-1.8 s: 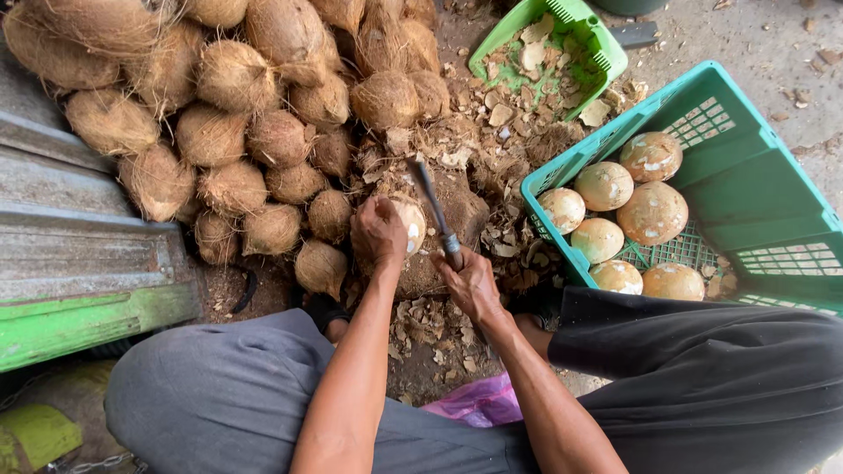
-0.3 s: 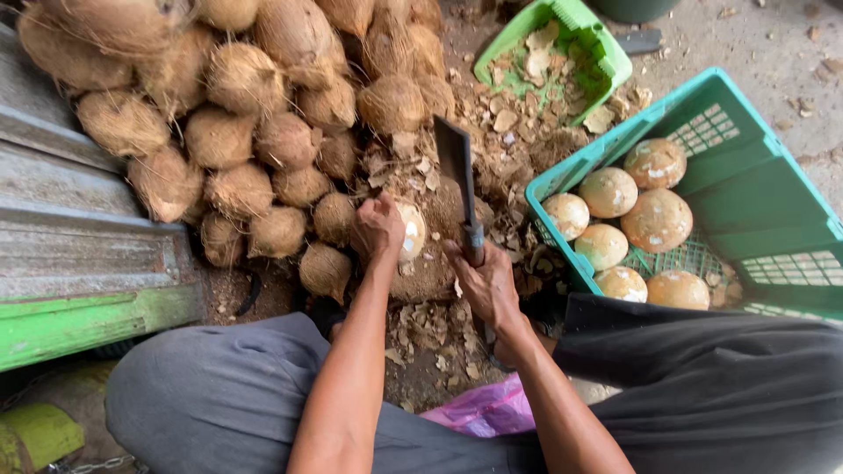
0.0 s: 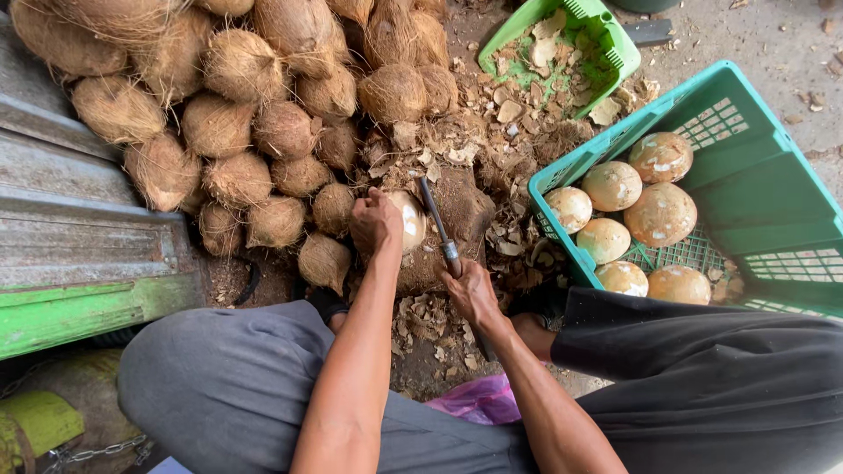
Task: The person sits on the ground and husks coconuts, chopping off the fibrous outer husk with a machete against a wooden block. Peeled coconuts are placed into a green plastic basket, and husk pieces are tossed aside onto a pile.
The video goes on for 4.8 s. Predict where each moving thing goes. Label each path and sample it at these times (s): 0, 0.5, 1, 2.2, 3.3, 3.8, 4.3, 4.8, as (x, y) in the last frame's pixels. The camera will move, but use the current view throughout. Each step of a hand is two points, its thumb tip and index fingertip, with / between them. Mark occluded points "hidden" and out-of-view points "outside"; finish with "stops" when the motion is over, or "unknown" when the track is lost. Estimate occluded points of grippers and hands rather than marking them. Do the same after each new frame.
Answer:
machete with a dark handle: (449, 249) (442, 248) (449, 248) (450, 243) (442, 250) (451, 257) (444, 241) (430, 249)
pale partly peeled coconut: (400, 221) (399, 226) (400, 226) (400, 228) (399, 229) (402, 232) (399, 228) (365, 224)
left hand: (371, 192)/(383, 211) (373, 196)/(381, 214) (373, 195)/(380, 214) (376, 194)/(382, 212) (378, 197)/(381, 215) (385, 199)/(386, 215) (423, 211)/(371, 190) (383, 214)/(346, 199)
right hand: (438, 263)/(459, 281) (433, 260)/(445, 274) (436, 261)/(445, 279) (440, 261)/(447, 276) (434, 277)/(453, 290) (432, 275)/(451, 286) (434, 262)/(448, 274) (428, 277)/(441, 287)

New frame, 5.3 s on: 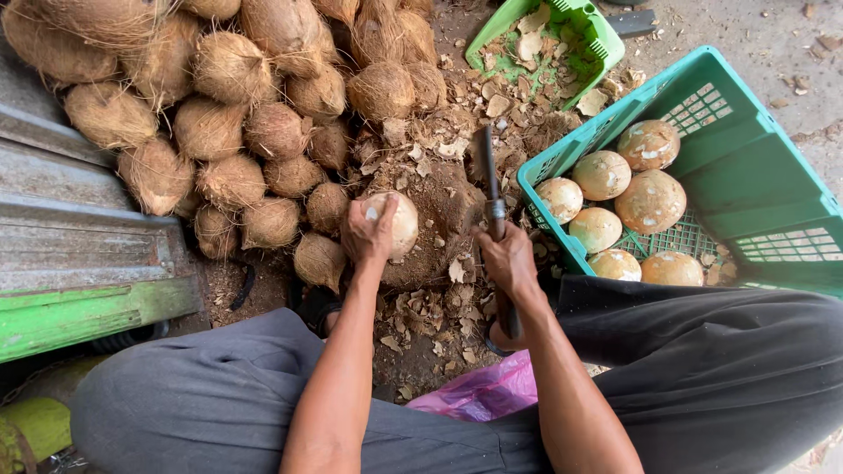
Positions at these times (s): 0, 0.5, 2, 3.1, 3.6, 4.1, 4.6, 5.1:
machete with a dark handle: (495, 211) (449, 237) (469, 245) (461, 250) (453, 243) (457, 236) (448, 248) (462, 238)
pale partly peeled coconut: (389, 224) (394, 221) (405, 223) (407, 223) (397, 227) (392, 224) (401, 223) (407, 221)
left hand: (395, 197)/(374, 205) (366, 185)/(353, 211) (375, 191)/(372, 217) (380, 194)/(377, 218) (379, 198)/(372, 216) (389, 196)/(378, 198) (392, 193)/(395, 206) (404, 194)/(399, 203)
right hand: (476, 231)/(487, 246) (443, 255)/(454, 260) (470, 264)/(478, 277) (457, 264)/(470, 280) (447, 263)/(458, 277) (445, 254)/(459, 265) (442, 262)/(453, 275) (453, 258)/(461, 272)

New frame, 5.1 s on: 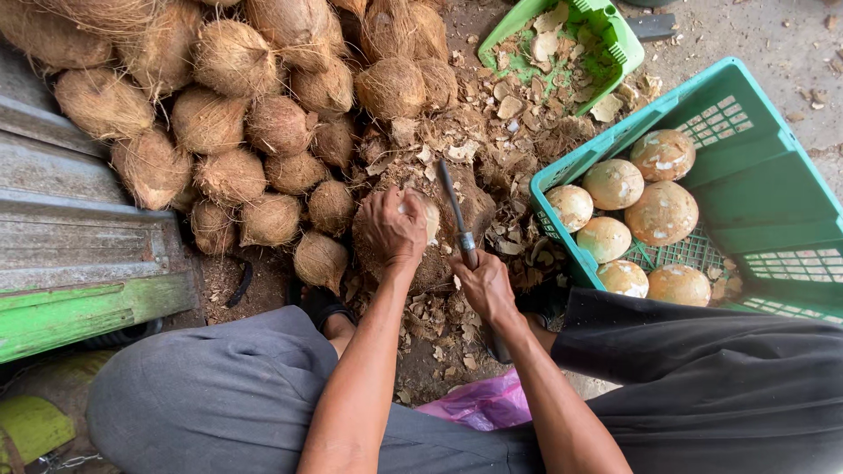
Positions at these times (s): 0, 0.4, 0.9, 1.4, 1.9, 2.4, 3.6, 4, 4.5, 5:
machete with a dark handle: (466, 241) (445, 247) (454, 245) (456, 245) (467, 236) (452, 240) (454, 237) (441, 248) (441, 255) (454, 244)
pale partly peeled coconut: (410, 221) (402, 223) (407, 221) (407, 222) (407, 224) (405, 225) (385, 222) (387, 223) (397, 220) (397, 221)
left hand: (408, 194)/(402, 202) (403, 199)/(387, 195) (408, 200)/(397, 194) (402, 196)/(398, 200) (404, 201)/(397, 194) (402, 202)/(397, 197) (407, 204)/(375, 194) (381, 187)/(368, 201) (372, 187)/(365, 205) (397, 184)/(363, 198)
right hand: (456, 261)/(464, 276) (438, 259)/(450, 278) (443, 257)/(453, 277) (442, 258)/(455, 272) (451, 263)/(462, 280) (443, 270)/(448, 283) (440, 258)/(458, 274) (438, 266)/(450, 281) (444, 264)/(454, 277) (453, 263)/(463, 277)

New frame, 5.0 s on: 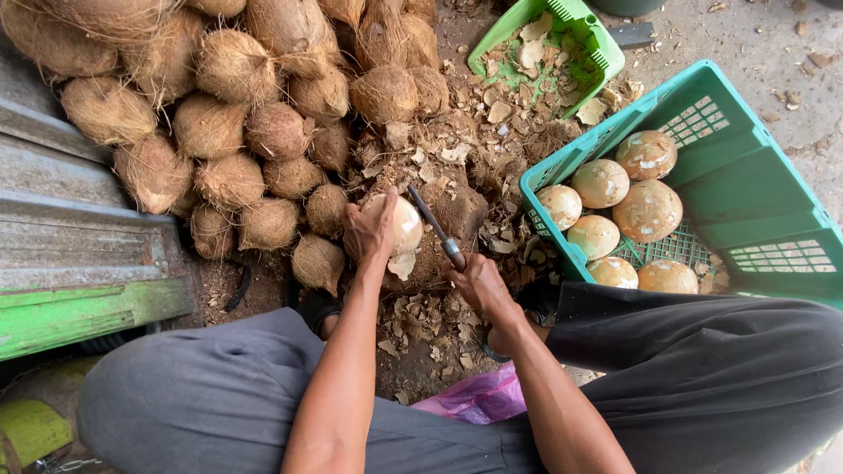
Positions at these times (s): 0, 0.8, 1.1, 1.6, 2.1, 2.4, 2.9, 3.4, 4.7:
left hand: (392, 188)/(359, 204) (403, 198)/(380, 195) (393, 196)/(384, 200) (391, 200)/(384, 203) stops
right hand: (448, 265)/(458, 278) (438, 261)/(449, 273) (441, 260)/(452, 275) (443, 255)/(455, 274) (440, 257)/(447, 274) (431, 253)/(447, 276) (443, 261)/(453, 275) (435, 254)/(448, 273) (437, 263)/(451, 269)

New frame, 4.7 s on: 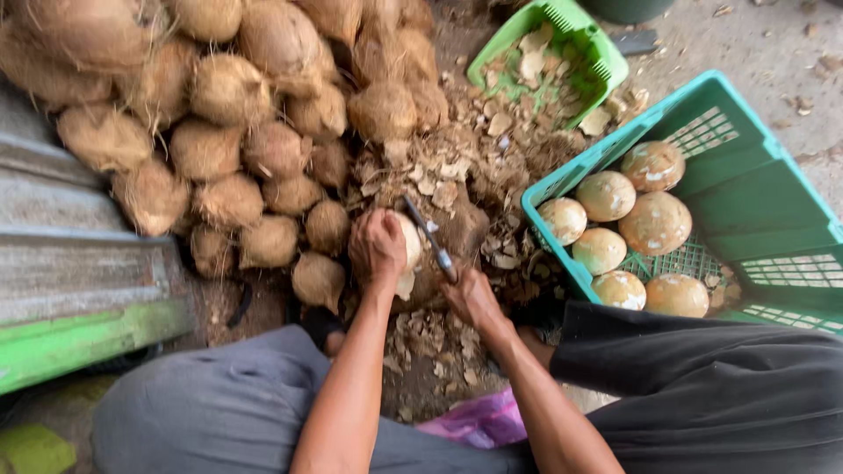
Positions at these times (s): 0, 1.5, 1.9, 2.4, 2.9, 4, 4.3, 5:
machete with a dark handle: (444, 258) (441, 257) (441, 259) (451, 259) (453, 239) (437, 269) (458, 256) (461, 255)
left hand: (388, 213)/(388, 220) (386, 216)/(387, 224) (387, 215)/(390, 222) (394, 214)/(392, 225) (419, 258)/(385, 215) (382, 212)/(390, 227) (379, 215)/(390, 227) (387, 209)/(391, 222)
right hand: (439, 276)/(454, 281) (432, 278)/(449, 292) (434, 279)/(445, 290) (435, 276)/(448, 294) (434, 261)/(445, 274) (446, 281)/(453, 287) (461, 274)/(469, 290) (460, 277)/(467, 292)

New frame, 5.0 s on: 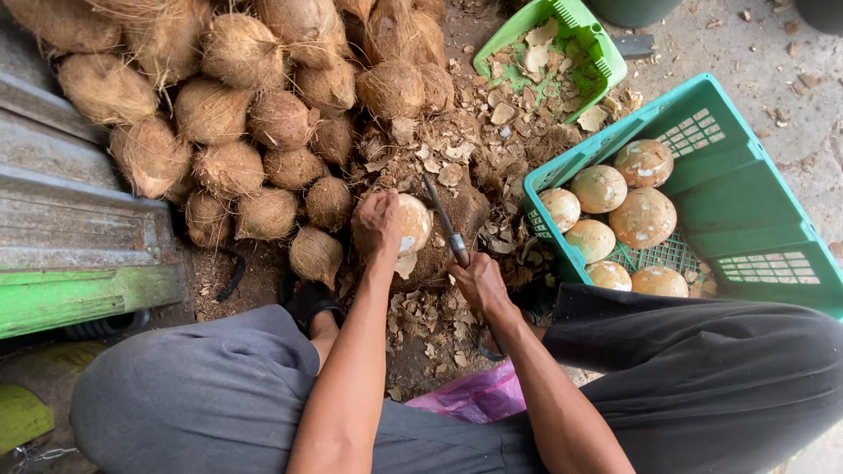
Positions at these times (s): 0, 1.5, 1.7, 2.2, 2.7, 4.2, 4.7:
machete with a dark handle: (456, 242) (430, 255) (442, 251) (448, 243) (445, 245) (455, 219) (452, 241)
right hand: (453, 264)/(459, 279) (437, 264)/(443, 269) (440, 259)/(454, 280) (444, 257)/(455, 272) (446, 260)/(452, 275) (437, 236)/(450, 252) (441, 256)/(452, 270)

